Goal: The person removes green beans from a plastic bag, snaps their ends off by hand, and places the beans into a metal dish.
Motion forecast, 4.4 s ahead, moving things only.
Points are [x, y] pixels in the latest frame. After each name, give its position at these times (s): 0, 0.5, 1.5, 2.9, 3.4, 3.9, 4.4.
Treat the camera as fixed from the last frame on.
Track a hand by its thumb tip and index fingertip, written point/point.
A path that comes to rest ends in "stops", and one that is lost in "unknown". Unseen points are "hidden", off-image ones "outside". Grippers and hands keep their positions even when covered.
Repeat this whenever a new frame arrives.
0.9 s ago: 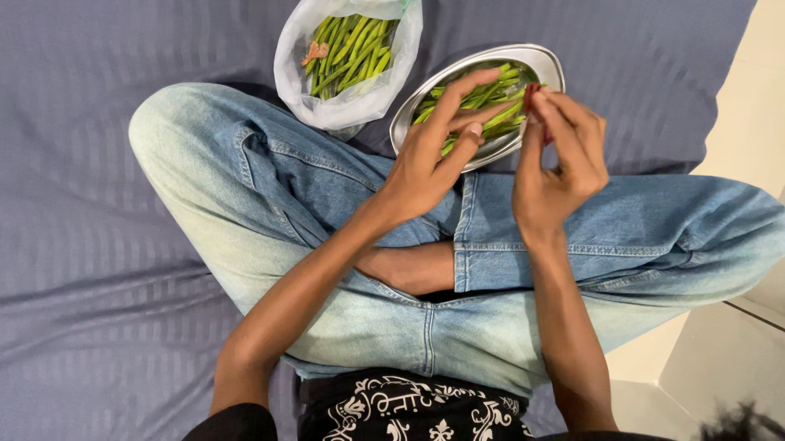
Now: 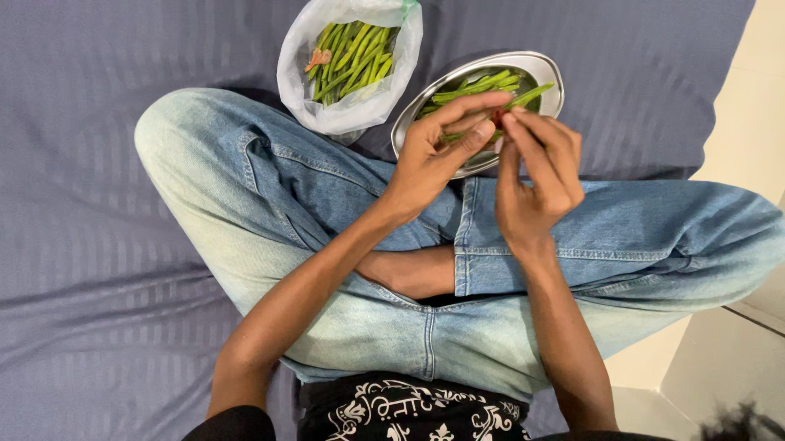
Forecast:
long green bean: [513, 104] [503, 106] [504, 110] [468, 84] [472, 79] [512, 112] [502, 108]
small red cutter: [498, 118] [498, 112] hidden [508, 115] [505, 122] [505, 111] [481, 123]
left hand: [488, 128]/[502, 92] [485, 124]/[502, 92] [475, 110]/[505, 98] [477, 108]/[486, 94] [462, 94]/[483, 73] [489, 124]/[505, 100] [483, 122]/[504, 97]
right hand: [509, 133]/[508, 115] [503, 134]/[502, 113] [482, 143]/[476, 125] [515, 129]/[518, 115] [511, 132]/[518, 119] [513, 123]/[516, 107] [490, 141]/[487, 125]

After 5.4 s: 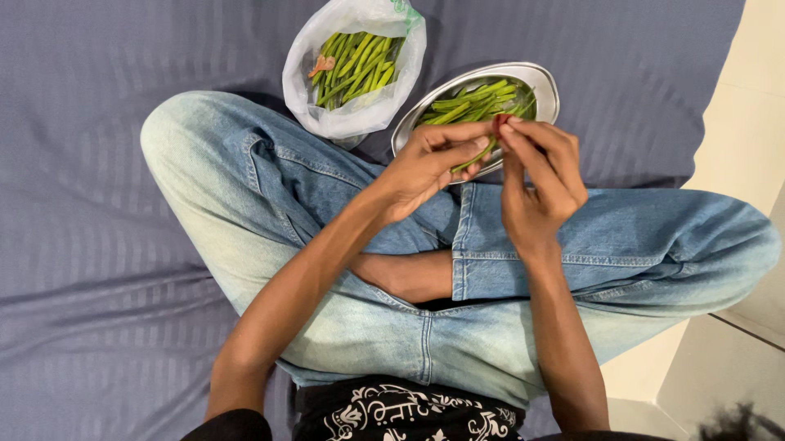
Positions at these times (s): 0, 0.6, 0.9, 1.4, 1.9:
long green bean: [494, 138] [473, 110] [469, 93] [472, 131] [468, 121]
small red cutter: [500, 124] [470, 125] [443, 146] [482, 124] [495, 118]
left hand: [481, 144]/[501, 122] [459, 119]/[475, 103] [452, 112]/[468, 90] [471, 126]/[487, 109] [451, 111]/[487, 110]
right hand: [506, 138]/[505, 124] [472, 148]/[470, 131] [453, 169]/[443, 152] [483, 147]/[479, 132] [499, 138]/[497, 122]

